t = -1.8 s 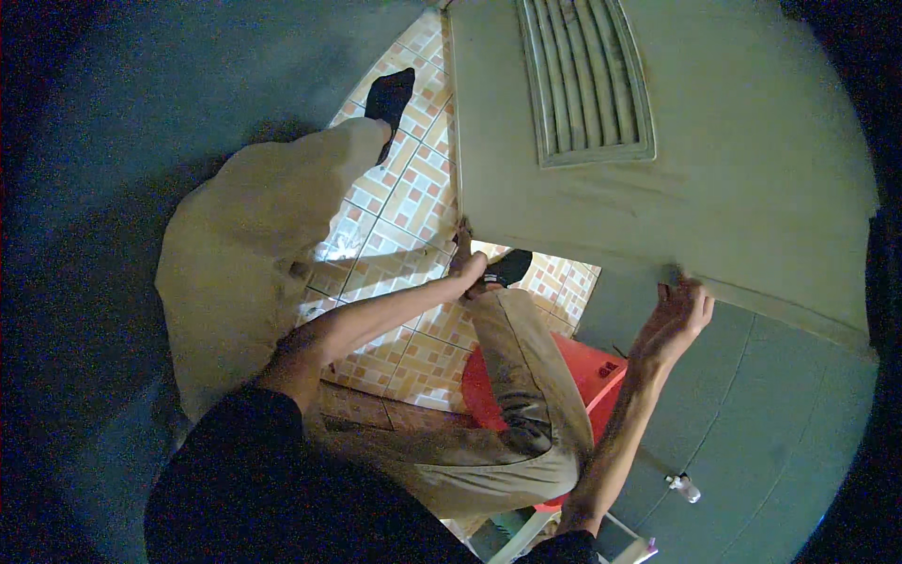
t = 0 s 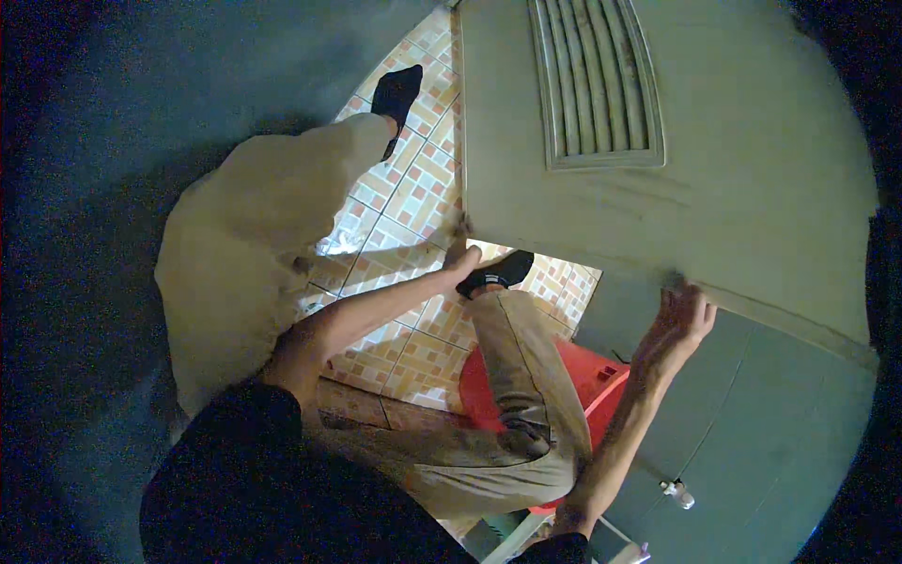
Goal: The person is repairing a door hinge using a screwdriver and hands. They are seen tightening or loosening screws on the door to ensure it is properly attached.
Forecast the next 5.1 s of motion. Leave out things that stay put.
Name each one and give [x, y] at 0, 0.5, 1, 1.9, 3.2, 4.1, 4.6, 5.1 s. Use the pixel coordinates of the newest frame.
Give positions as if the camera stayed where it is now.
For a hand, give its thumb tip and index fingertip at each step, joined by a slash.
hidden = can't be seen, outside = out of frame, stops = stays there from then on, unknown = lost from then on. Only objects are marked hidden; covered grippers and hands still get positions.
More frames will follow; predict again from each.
green door with louvered vent: [672, 152] [676, 158] [703, 163] [691, 145] stops
small dark piece of sandpaper: [467, 226] [469, 226] [465, 225] [442, 232] [469, 230] [453, 228] [449, 235] [503, 240]
left hand: [482, 268]/[482, 279] [490, 266]/[492, 276] [492, 251]/[478, 238] [445, 266]/[429, 249] [478, 263]/[461, 238] [480, 266]/[473, 249] [471, 269]/[447, 246] [528, 291]/[506, 241]
right hand: [703, 290]/[697, 279] [685, 260]/[687, 260] [682, 258]/[694, 259] [658, 272]/[678, 277] [670, 276]/[677, 263] [670, 270]/[679, 272] [673, 266]/[679, 267] [671, 266]/[673, 264]

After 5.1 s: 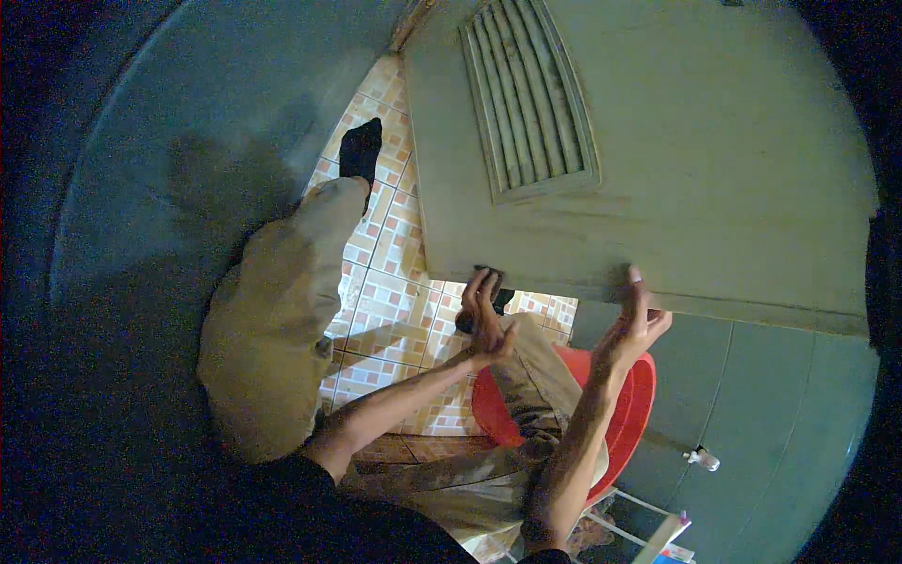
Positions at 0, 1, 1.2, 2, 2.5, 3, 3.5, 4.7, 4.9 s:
small dark piece of sandpaper: [485, 274] [450, 278] [439, 278] [474, 265] [436, 253] [433, 267] [426, 255] [434, 270] [424, 258]
left hand: [517, 315]/[487, 273] [475, 302]/[450, 275] [465, 300]/[438, 274] [506, 305]/[472, 268] [464, 284]/[436, 253] [464, 301]/[442, 267] [432, 272]/[422, 252] [446, 283]/[428, 266] [431, 260]/[418, 248]

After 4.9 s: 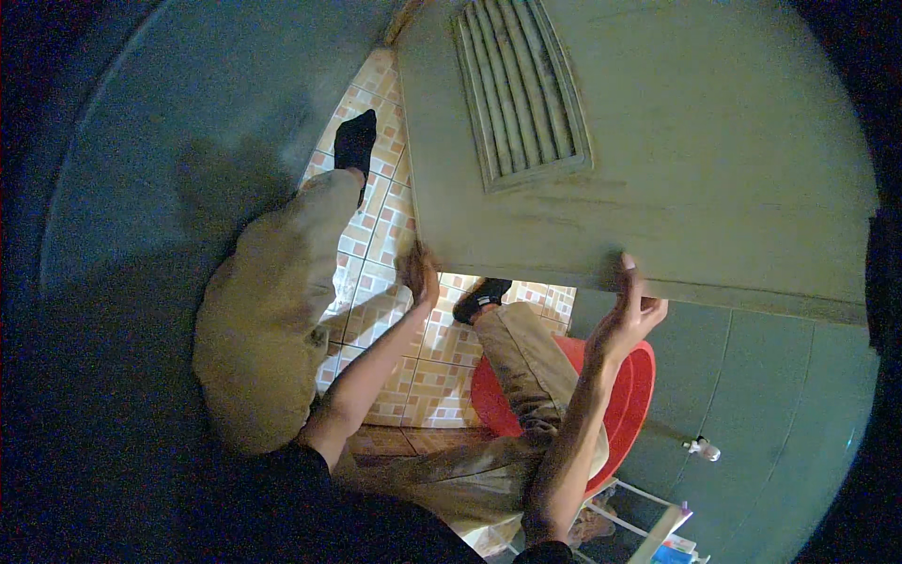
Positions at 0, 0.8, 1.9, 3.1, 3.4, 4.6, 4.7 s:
small dark piece of sandpaper: [420, 250] [420, 238] [423, 247] [429, 258] [423, 236] stops
left hand: [427, 251]/[414, 239] [425, 247]/[416, 233] [421, 254]/[418, 247] [438, 279]/[428, 257] [434, 259]/[423, 243] [425, 252]/[418, 236] [425, 254]/[420, 238]
right hand: [631, 259]/[632, 256] [624, 267]/[629, 264] [631, 264]/[634, 260] [632, 263]/[637, 259] [629, 264]/[634, 259] [684, 320]/[669, 270] [687, 312]/[672, 267]

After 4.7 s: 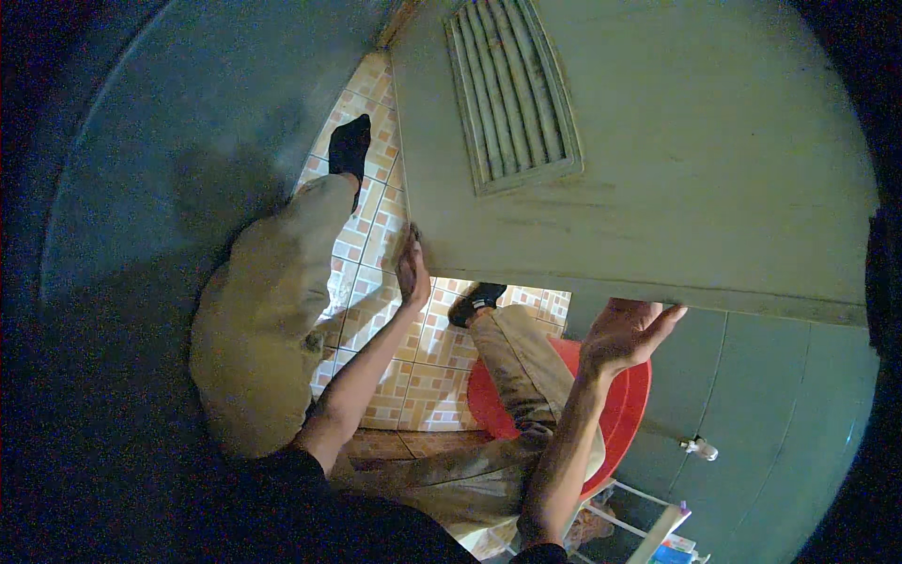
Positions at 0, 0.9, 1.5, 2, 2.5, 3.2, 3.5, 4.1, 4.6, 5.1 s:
small dark piece of sandpaper: [416, 233] [411, 247] [415, 236] [410, 230] [406, 228] [414, 243] [420, 255] [412, 266] [417, 242] [410, 245]
left hand: [419, 257]/[414, 241] [419, 252]/[408, 236] [420, 249]/[410, 230] [416, 241]/[409, 226] [409, 238]/[406, 225] [423, 255]/[414, 237] [430, 273]/[419, 251] [424, 287]/[408, 268] [419, 256]/[411, 240] [415, 259]/[406, 242]
right hand: [682, 311]/[666, 266] [656, 303]/[646, 271] [653, 293]/[638, 282] [656, 290]/[643, 275] [651, 289]/[642, 278] [657, 289]/[641, 285] [662, 293]/[648, 282] [644, 293]/[642, 281] [651, 291]/[645, 277] [648, 286]/[643, 276]

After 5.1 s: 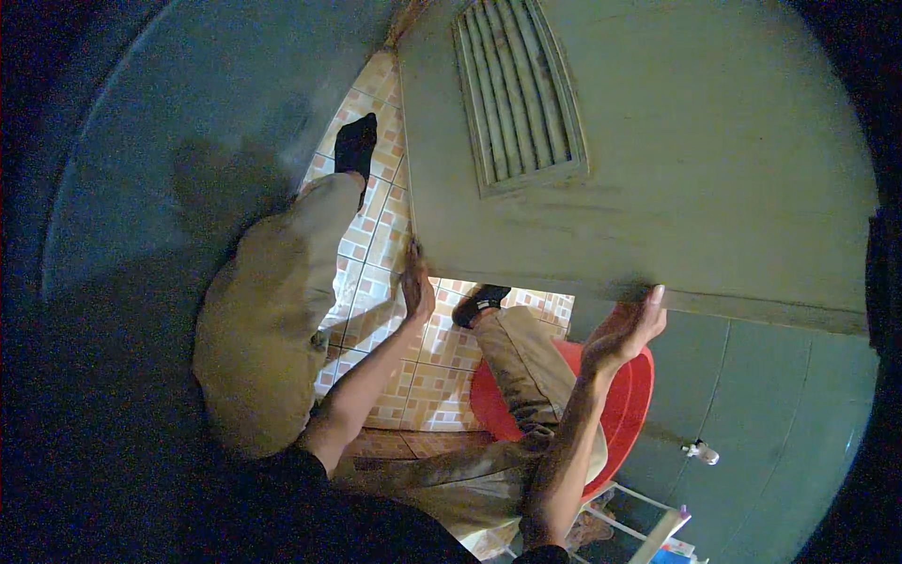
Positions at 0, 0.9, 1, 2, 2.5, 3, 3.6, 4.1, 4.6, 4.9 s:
green door with louvered vent: [623, 155] [621, 156] [620, 155] [620, 144] [626, 156] [631, 165] [661, 166] [705, 153] [729, 121] [733, 140]
small dark piece of sandpaper: [416, 245] [414, 251] [413, 251] [413, 246] [418, 235] [421, 259] [424, 243] [474, 212] [526, 268] [490, 271]
left hand: [421, 259]/[412, 242] [420, 251]/[411, 233] [420, 251]/[410, 233] [426, 257]/[413, 244] [426, 251]/[414, 234] [421, 263]/[418, 255] [425, 259]/[415, 237] [485, 235]/[469, 203] [529, 321]/[512, 246] [493, 295]/[485, 251]
right hand: [652, 290]/[648, 279] [644, 298]/[641, 287] [643, 298]/[642, 286] [656, 288]/[649, 275] [655, 297]/[654, 287] [648, 303]/[653, 283] [626, 271]/[618, 259] [663, 283]/[624, 250] [629, 288]/[607, 253] [641, 292]/[622, 256]

